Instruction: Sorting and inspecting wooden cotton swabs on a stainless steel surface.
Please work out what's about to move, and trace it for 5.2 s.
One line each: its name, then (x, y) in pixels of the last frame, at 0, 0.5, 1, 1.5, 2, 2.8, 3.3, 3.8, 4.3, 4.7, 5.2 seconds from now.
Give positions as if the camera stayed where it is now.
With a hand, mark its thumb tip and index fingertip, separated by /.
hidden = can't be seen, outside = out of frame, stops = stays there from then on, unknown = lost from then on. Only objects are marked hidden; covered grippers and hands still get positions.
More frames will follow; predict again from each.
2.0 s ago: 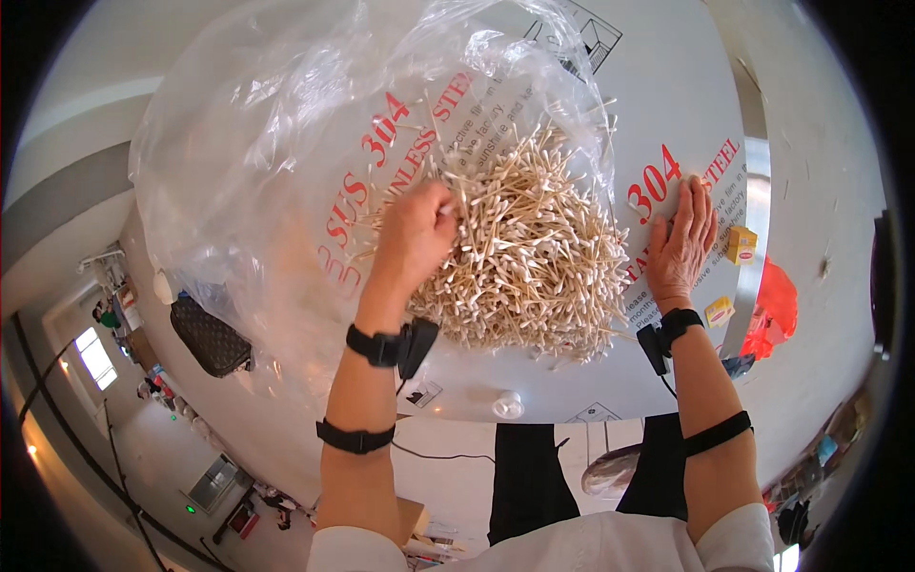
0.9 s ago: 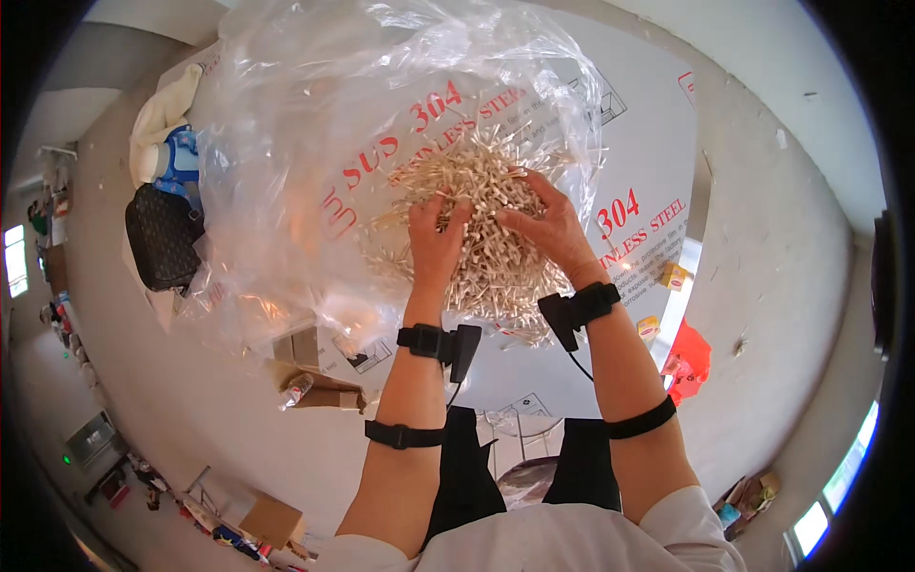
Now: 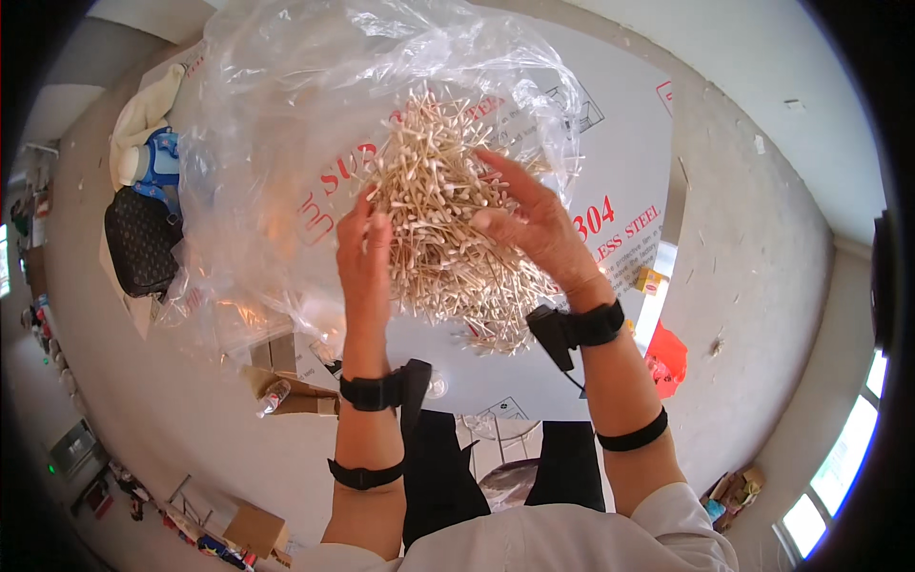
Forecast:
pile of wooden cotton swabs: (446, 214) (434, 209) (440, 217) (481, 244) (510, 273) (480, 271) (509, 289) (524, 310) (516, 320) (521, 311) (521, 311)
left hand: (379, 214)/(370, 194) (388, 200)/(383, 186) (382, 196)/(380, 182) (472, 288)/(440, 248) (515, 296)/(494, 260) (454, 241)/(449, 245) (485, 268)/(476, 265) (491, 289)/(477, 273) (392, 283)/(376, 256) (423, 284)/(417, 269) (444, 246)/(428, 231)
right hand: (474, 218)/(480, 159) (440, 221)/(446, 176) (460, 198)/(459, 171) (511, 314)/(519, 263) (580, 293)/(586, 278) (466, 261)/(475, 230) (493, 287)/(503, 257) (540, 309)/(548, 292) (553, 319)/(559, 308) (603, 235)/(606, 220) (581, 215)/(606, 183)

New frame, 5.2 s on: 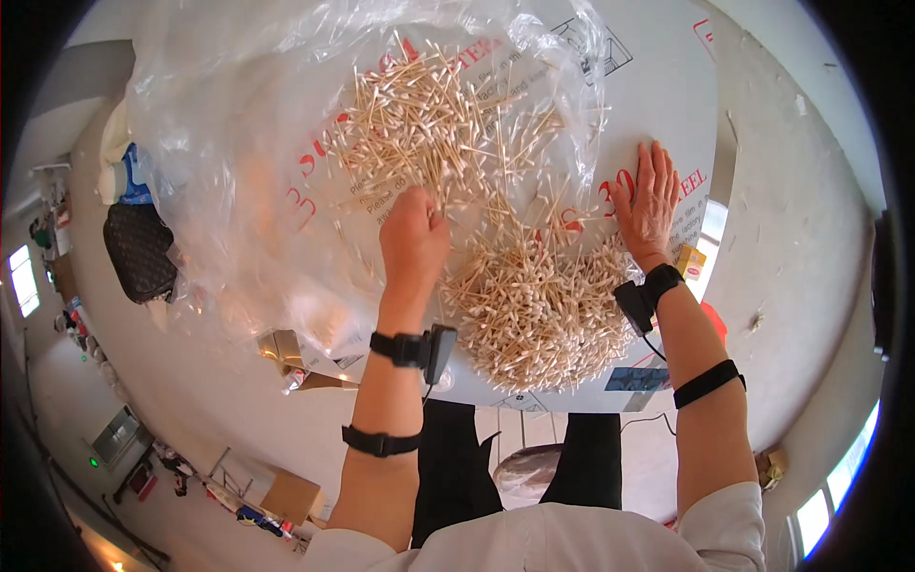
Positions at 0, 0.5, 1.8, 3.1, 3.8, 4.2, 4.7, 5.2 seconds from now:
left hand: (448, 223)/(428, 206) (436, 156)/(429, 132) (476, 234)/(471, 221) (416, 121)/(404, 98) (407, 168)/(402, 140) (406, 180)/(396, 155) (395, 169)/(363, 160) (380, 122)/(391, 90)

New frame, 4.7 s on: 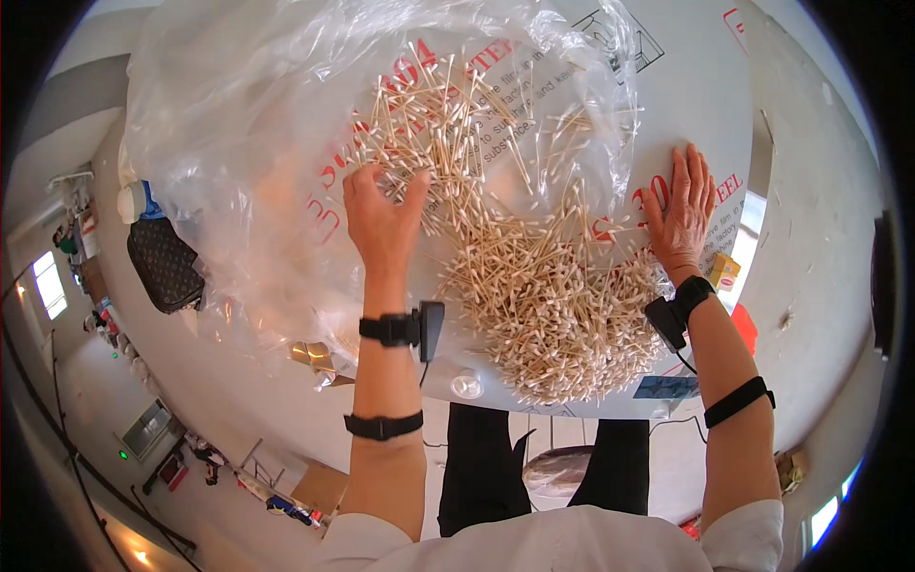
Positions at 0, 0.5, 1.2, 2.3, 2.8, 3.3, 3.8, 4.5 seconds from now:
left hand: (423, 179)/(389, 170) (405, 130)/(414, 97) (469, 235)/(458, 221) (491, 231)/(465, 233) (421, 138)/(419, 126) (464, 208)/(436, 216) (496, 252)/(478, 260) (423, 235)/(407, 230)

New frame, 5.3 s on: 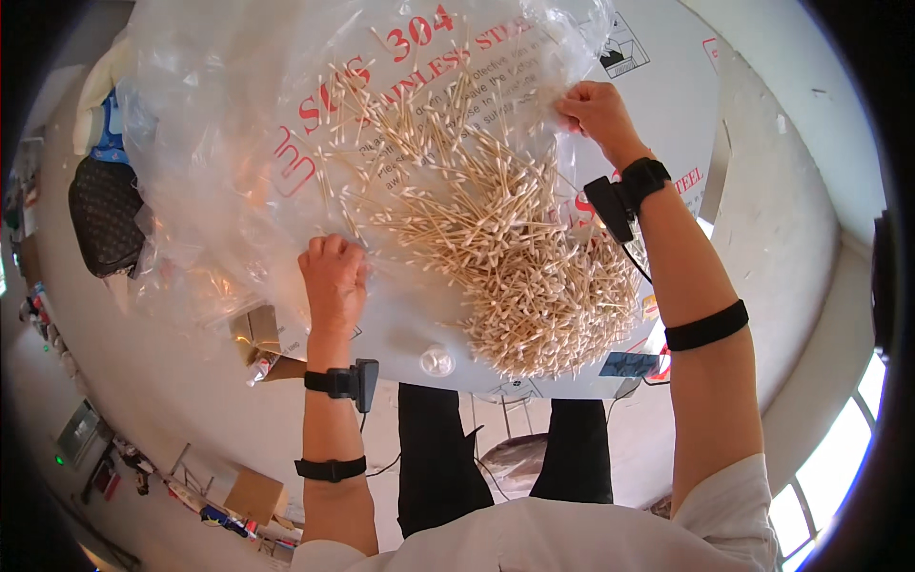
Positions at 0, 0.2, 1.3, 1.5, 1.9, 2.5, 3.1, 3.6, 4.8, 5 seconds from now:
pile of wooden cotton swabs: (532, 279) (532, 279) (547, 293) (535, 295) (526, 285) (543, 292) (556, 300) stops
large clear plastic bag: (303, 114) (306, 124) (321, 139) stops
left hand: (361, 270)/(360, 258) (360, 262)/(358, 248) (496, 303)/(492, 259) (445, 266)/(430, 235) (433, 245)/(413, 213) (539, 302)/(550, 254) (437, 253)/(439, 240) (436, 269)/(435, 259) (353, 273)/(358, 264) (381, 298)/(381, 292)
right hand: (555, 100)/(566, 112) (552, 95)/(559, 105) (595, 284)/(569, 248) (565, 220)/(550, 195) (512, 208)/(499, 170) (560, 305)/(541, 255) (526, 190)/(515, 177) (562, 194)/(583, 197) (575, 149)/(566, 164) (578, 176)/(571, 186)

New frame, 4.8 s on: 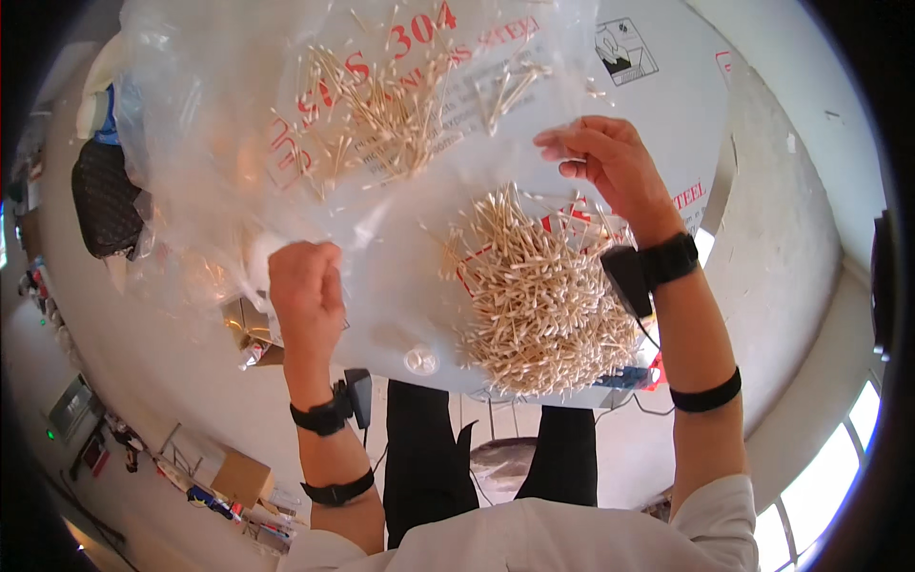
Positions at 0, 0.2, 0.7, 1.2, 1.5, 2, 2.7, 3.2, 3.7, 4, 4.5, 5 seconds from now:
left hand: (322, 260)/(324, 250) (354, 289)/(353, 281) (417, 196)/(396, 195) (421, 164)/(403, 151) (467, 236)/(449, 220) (426, 157)/(411, 160) (440, 178)/(423, 185) (452, 205)/(447, 218) (406, 148)/(379, 151) (383, 135)/(370, 144) (341, 111)/(329, 118) (329, 121)/(319, 122)
right hand: (570, 132)/(560, 148) (576, 165)/(569, 176) (626, 127)/(661, 107) stops

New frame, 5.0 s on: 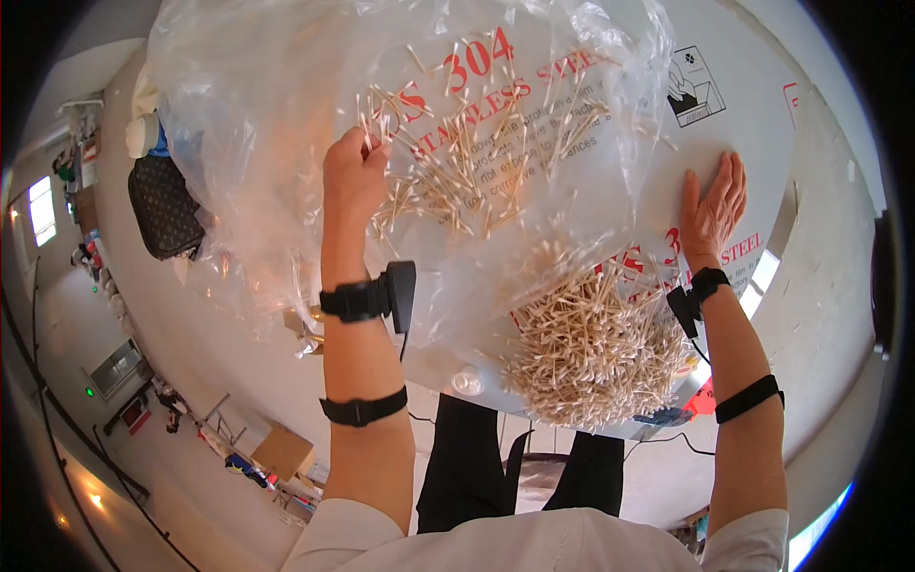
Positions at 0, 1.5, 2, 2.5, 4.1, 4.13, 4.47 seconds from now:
left hand: (391, 153)/(380, 154) (483, 203)/(475, 207) (381, 205)/(364, 204) (416, 201)/(394, 165) (416, 232)/(412, 230) (415, 234)/(412, 231) (472, 268)/(468, 255)

